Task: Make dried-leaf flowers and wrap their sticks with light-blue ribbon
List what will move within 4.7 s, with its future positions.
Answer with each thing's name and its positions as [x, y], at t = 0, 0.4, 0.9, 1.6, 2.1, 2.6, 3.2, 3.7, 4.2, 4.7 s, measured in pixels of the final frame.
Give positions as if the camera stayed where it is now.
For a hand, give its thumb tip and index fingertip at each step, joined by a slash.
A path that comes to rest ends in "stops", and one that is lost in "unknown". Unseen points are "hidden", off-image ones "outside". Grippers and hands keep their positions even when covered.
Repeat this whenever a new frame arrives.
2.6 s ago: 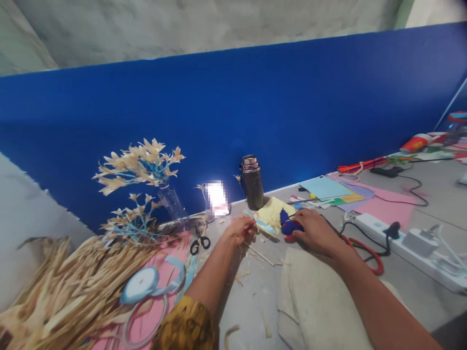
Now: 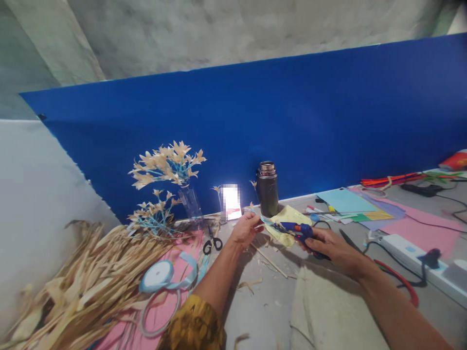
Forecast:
blue hot glue gun: [301, 230] [309, 229] [307, 245] [260, 307] [255, 309] [262, 308] [257, 303] [260, 320] stops
dried-leaf flower stem with light-blue ribbon: [266, 222] [267, 244] [253, 277] [224, 320] stops
left hand: [262, 215]/[257, 220] [267, 235]/[260, 237] [249, 266]/[242, 270] [224, 304]/[214, 315] [225, 304]/[214, 315] [224, 307]/[213, 316] stops
right hand: [303, 238]/[300, 246] [313, 242]/[305, 245] [308, 256]/[302, 259] [263, 326]/[269, 332] [259, 326]/[264, 335] [266, 324]/[268, 335] [261, 322]/[263, 330] [264, 337]/[269, 340] [263, 334]/[269, 340] [263, 331]/[266, 339]

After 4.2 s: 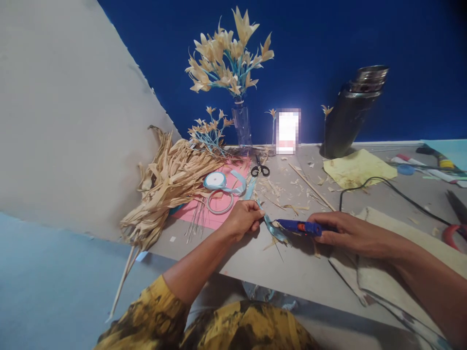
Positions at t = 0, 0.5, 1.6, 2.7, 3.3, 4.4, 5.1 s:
blue hot glue gun: [304, 227] [303, 228] [357, 190] [383, 199] stops
dried-leaf flower stem with light-blue ribbon: [268, 222] [267, 221] [260, 210] [291, 188] [282, 188] [285, 192] [283, 195]
left hand: [268, 212]/[259, 215] [266, 213]/[259, 215] [258, 201]/[248, 207] [285, 176]/[278, 182] [279, 179]/[272, 190] [280, 179]/[277, 187] [280, 184]/[271, 193]
right hand: [310, 238]/[310, 243] [311, 236]/[307, 242] [370, 200]/[336, 198] [307, 192]/[297, 203] [294, 200]/[296, 213] [296, 203]/[300, 220] [295, 211]/[291, 220]

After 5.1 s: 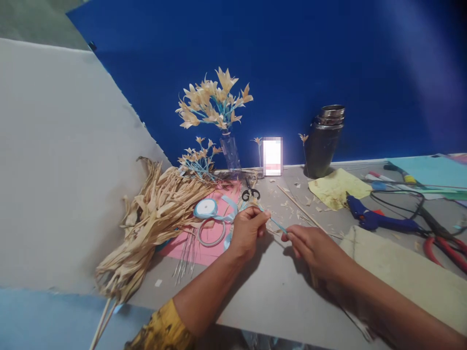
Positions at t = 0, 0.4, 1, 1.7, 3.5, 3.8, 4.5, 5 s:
blue hot glue gun: [370, 219] [370, 219] [370, 219] [370, 219] [370, 219] [370, 219] [364, 210] [442, 179]
dried-leaf flower stem with light-blue ribbon: [276, 223] [277, 225] [277, 213] [277, 224] [294, 209] [296, 213] [300, 221] [319, 198]
left hand: [271, 212]/[263, 221] [275, 212]/[265, 224] [289, 226]/[290, 229] [278, 217]/[275, 219] [308, 222]/[303, 229] unknown
right hand: [289, 239]/[286, 248] [285, 238]/[285, 252] [285, 225]/[295, 247] [286, 228]/[284, 227] [397, 221]/[375, 207] [404, 217]/[396, 215] [384, 220]/[373, 202] [441, 189]/[415, 186]

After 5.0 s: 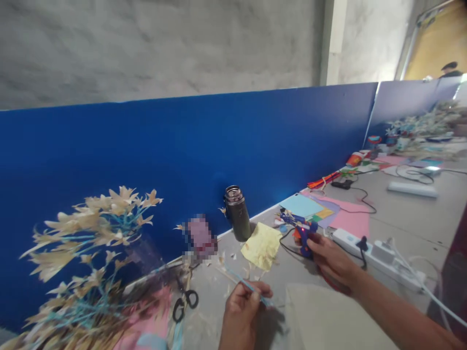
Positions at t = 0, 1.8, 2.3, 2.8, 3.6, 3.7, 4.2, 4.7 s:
blue hot glue gun: [302, 231] [255, 257] stops
dried-leaf flower stem with light-blue ribbon: [250, 287] [245, 274] [248, 278] [242, 273] [241, 277] [245, 280] [248, 281] [253, 283]
translucent glue stick: hidden hidden hidden [277, 217] [279, 267] [281, 267] stops
left hand: [261, 286]/[262, 286] [256, 275]/[256, 277] [263, 280]/[260, 284] [254, 273]/[252, 277] [258, 278]/[258, 284] [262, 279]/[262, 285] [265, 279]/[265, 286] [265, 286]/[268, 286]
right hand: [305, 237]/[297, 236] [326, 239]/[331, 243] [263, 221]/[262, 214] [284, 219]/[281, 219] [286, 273]/[287, 281] [287, 271]/[290, 283] [287, 270]/[292, 280] [287, 271]/[294, 281]

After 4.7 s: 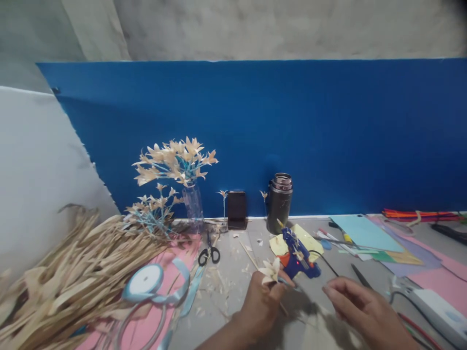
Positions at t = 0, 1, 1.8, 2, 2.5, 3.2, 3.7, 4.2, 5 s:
blue hot glue gun: [298, 257] [298, 257] [310, 260] [314, 261] [308, 263] [303, 270] [316, 270] [306, 279] [305, 281]
dried-leaf flower stem with light-blue ribbon: [277, 276] [279, 275] [289, 273] [284, 268] [271, 253] [279, 259] [265, 249] [259, 244] [260, 243]
translucent glue stick: [321, 285] [323, 289] [369, 303] [385, 308] [365, 278] [369, 298] [383, 291] [380, 296] [379, 293]
left hand: [289, 287]/[293, 289] [289, 292]/[296, 292] [309, 293]/[302, 293] [300, 279]/[293, 280] [281, 259]/[278, 259] [279, 257]/[276, 262] [268, 249]/[264, 254] [263, 245]/[260, 251] [263, 244]/[259, 251]
right hand: [325, 289]/[329, 305] [325, 286]/[336, 313] unknown

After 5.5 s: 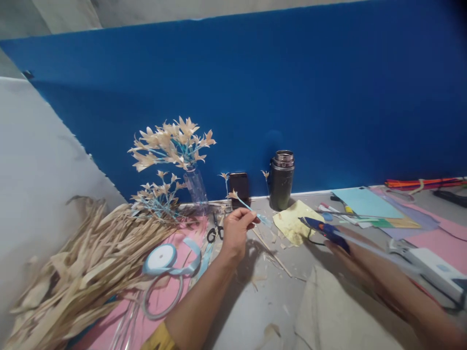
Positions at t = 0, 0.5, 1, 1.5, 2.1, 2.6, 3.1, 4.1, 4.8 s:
blue hot glue gun: [327, 251] [344, 259] [359, 267] stops
dried-leaf flower stem with light-blue ribbon: [250, 209] [250, 211] [264, 218] [279, 231] [273, 233] [278, 232] [280, 237] stops
translucent glue stick: [374, 277] [371, 300] [368, 322] hidden hidden hidden hidden hidden hidden
left hand: [257, 212]/[255, 219] [256, 211]/[252, 217] [270, 220]/[264, 226] [282, 231]/[276, 236] [277, 231]/[272, 236] [280, 223]/[276, 230] [279, 222]/[274, 233] [296, 250]/[289, 253] [285, 235]/[289, 242]

